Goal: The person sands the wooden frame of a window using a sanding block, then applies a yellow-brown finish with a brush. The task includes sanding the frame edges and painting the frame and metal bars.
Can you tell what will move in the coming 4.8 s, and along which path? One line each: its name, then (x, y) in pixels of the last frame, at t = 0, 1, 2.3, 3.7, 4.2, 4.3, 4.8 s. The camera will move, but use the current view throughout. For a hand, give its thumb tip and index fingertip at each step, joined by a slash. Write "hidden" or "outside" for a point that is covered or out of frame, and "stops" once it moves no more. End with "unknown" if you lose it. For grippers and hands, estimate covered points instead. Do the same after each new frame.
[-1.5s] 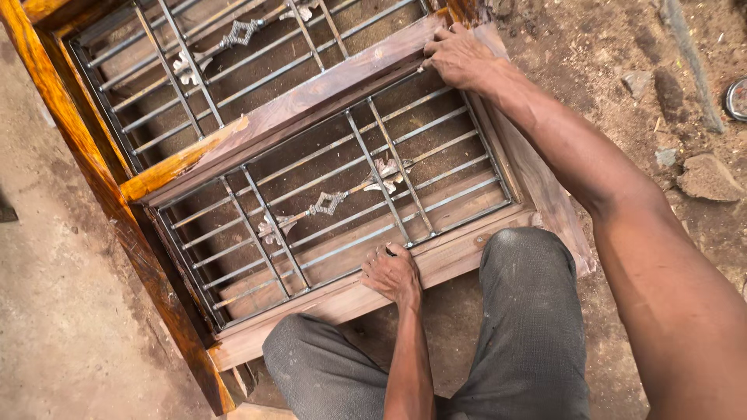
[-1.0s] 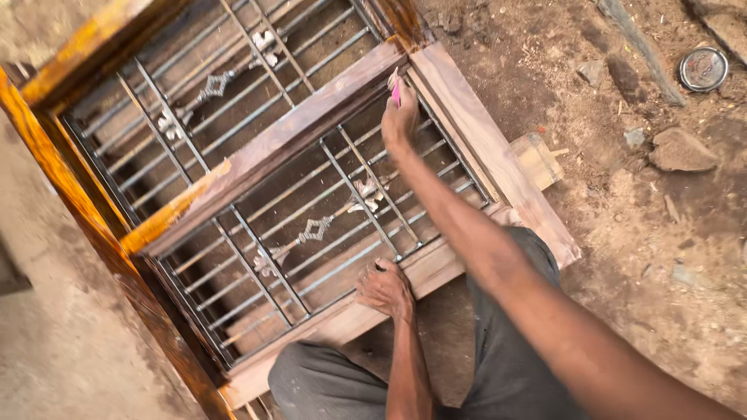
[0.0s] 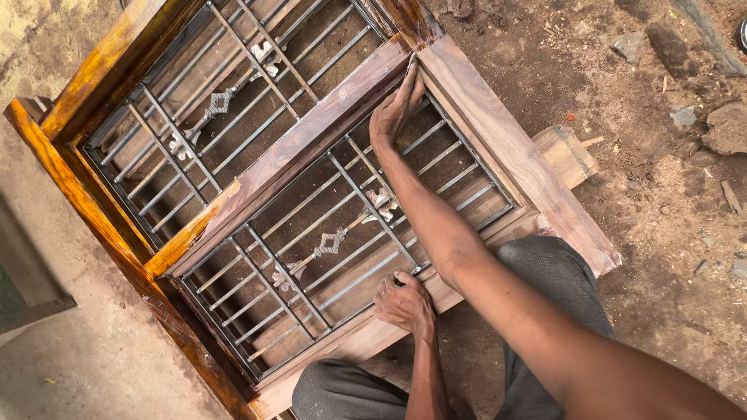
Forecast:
pink putty scraper: (412, 64) (415, 60) (391, 99) (395, 65) (387, 85) (385, 89) (411, 63)
right hand: (406, 79)/(424, 41) (416, 91)/(421, 41) (394, 108)/(389, 77) (403, 79)/(390, 64) (377, 91)/(370, 97) (391, 88)/(372, 76) (407, 89)/(427, 33)

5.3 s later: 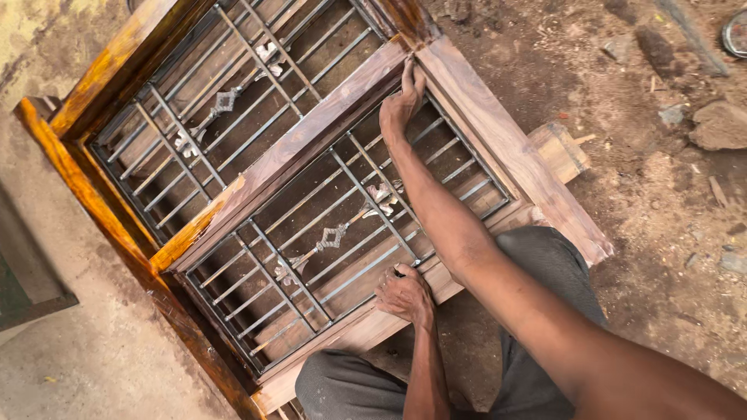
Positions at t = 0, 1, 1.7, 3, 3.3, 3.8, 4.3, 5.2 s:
pink putty scraper: (410, 62) (407, 63) (389, 80) (381, 103) (365, 101) (387, 94) (356, 124) (368, 113)
right hand: (405, 85)/(415, 34) (400, 92)/(415, 46) (398, 103)/(387, 71) (379, 99)/(373, 84) (358, 96)/(358, 79) (389, 114)/(389, 76) (364, 129)/(344, 103) (373, 121)/(368, 99)

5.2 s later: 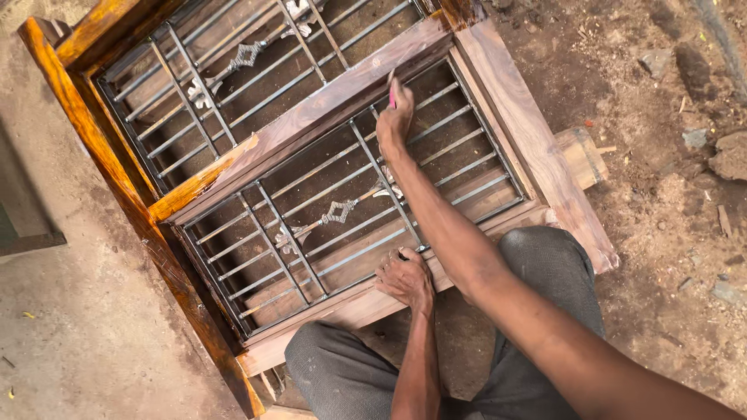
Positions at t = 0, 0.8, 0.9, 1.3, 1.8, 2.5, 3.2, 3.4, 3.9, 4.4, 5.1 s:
pink putty scraper: (392, 92) (411, 184) (431, 190) (473, 183) (339, 105) (315, 80) (326, 86) (330, 90) (328, 95) (440, 136) (394, 231)
left hand: (407, 251)/(397, 253) (413, 222)/(406, 224) (413, 226)/(405, 223) (392, 218)/(385, 212) (457, 257)/(433, 217) (451, 238)/(437, 216) (448, 230)/(430, 207) (445, 231)/(428, 208) (441, 225)/(425, 203) (428, 211)/(415, 191) (412, 262)/(404, 252)
right hand: (397, 101)/(395, 78) (412, 190)/(399, 164) (437, 197)/(426, 171) (471, 204)/(468, 164) (366, 120)/(316, 87) (334, 70)/(310, 86) (324, 74)/(321, 84) (328, 85)/(339, 94) (326, 81)/(329, 99) (442, 144)/(437, 130) (398, 230)/(384, 217)

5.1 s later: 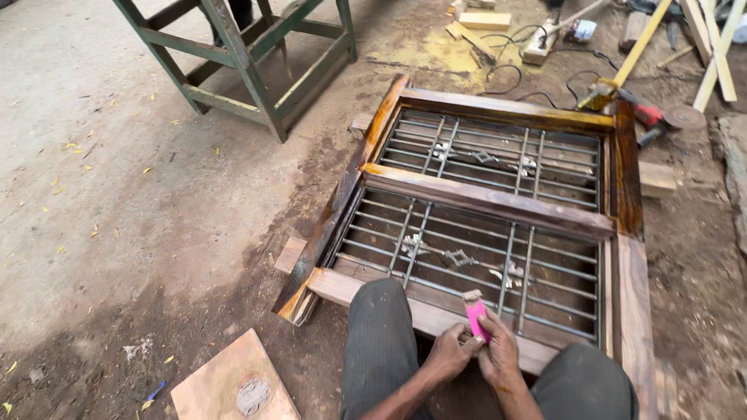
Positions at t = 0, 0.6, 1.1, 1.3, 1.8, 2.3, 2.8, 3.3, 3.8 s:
pink putty scraper: (476, 316) (397, 315) (310, 322) (309, 332) (314, 334) (318, 363) (315, 355) (309, 290) (311, 356)
left hand: (482, 339)/(476, 332) (405, 319)/(408, 321) (322, 325)/(321, 323) (324, 336)/(323, 331) (328, 338)/(318, 333) (336, 367)/(335, 363) (328, 358)/(329, 354) (320, 290)/(320, 287) (320, 351)/(324, 350)
right hand: (483, 317)/(477, 303) (481, 334)/(471, 324) (471, 325)/(463, 320) (469, 328)/(462, 322) (469, 336)/(464, 329) (482, 342)/(473, 333) (477, 348)/(469, 340) (467, 345)/(458, 338) (455, 344)/(445, 337)

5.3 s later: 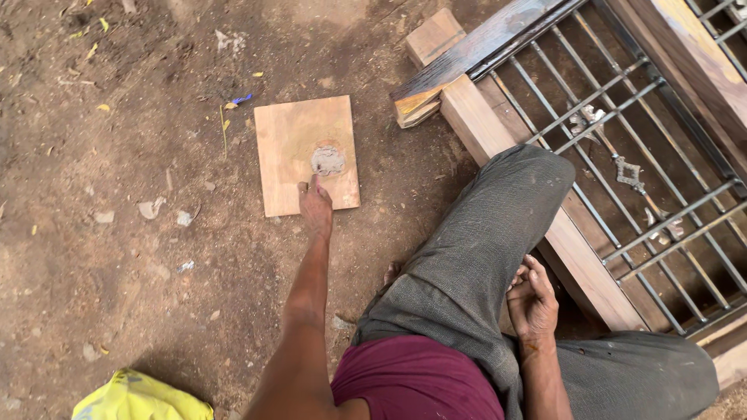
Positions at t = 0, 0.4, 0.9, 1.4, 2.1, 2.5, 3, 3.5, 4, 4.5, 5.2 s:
left hand: (320, 186)/(314, 172) (337, 196)/(326, 182) (482, 167)/(478, 158) (553, 197)/(551, 185) (549, 208)/(535, 188) (552, 203)/(534, 185) (560, 205)/(542, 193) (570, 233)/(563, 224) (538, 234)/(534, 227) (543, 196)/(538, 184) (521, 188)/(504, 186)
right hand: (533, 273)/(525, 257) (505, 279)/(500, 274) (595, 351)/(599, 329) (648, 397)/(668, 400) (637, 370)/(632, 371) (671, 326)/(657, 330) (652, 369)/(631, 372) (672, 385)/(675, 382) outside (673, 392)/(659, 387) (656, 381)/(649, 375)

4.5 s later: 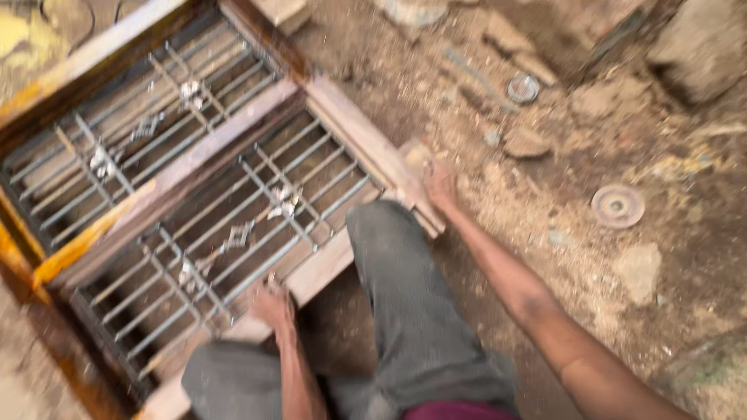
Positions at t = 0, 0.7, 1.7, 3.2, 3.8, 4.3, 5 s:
left hand: (274, 275)/(265, 277) (272, 288)/(274, 300) (271, 291)/(262, 298) (281, 281)/(272, 286) (279, 280)/(270, 283) (279, 276)/(269, 280) (275, 272)/(267, 277)
right hand: (423, 162)/(424, 167) (423, 164)/(422, 163) (426, 208)/(394, 199) (435, 212)/(408, 194) (409, 196)/(408, 187) (425, 204)/(431, 198) (416, 198)/(399, 179)

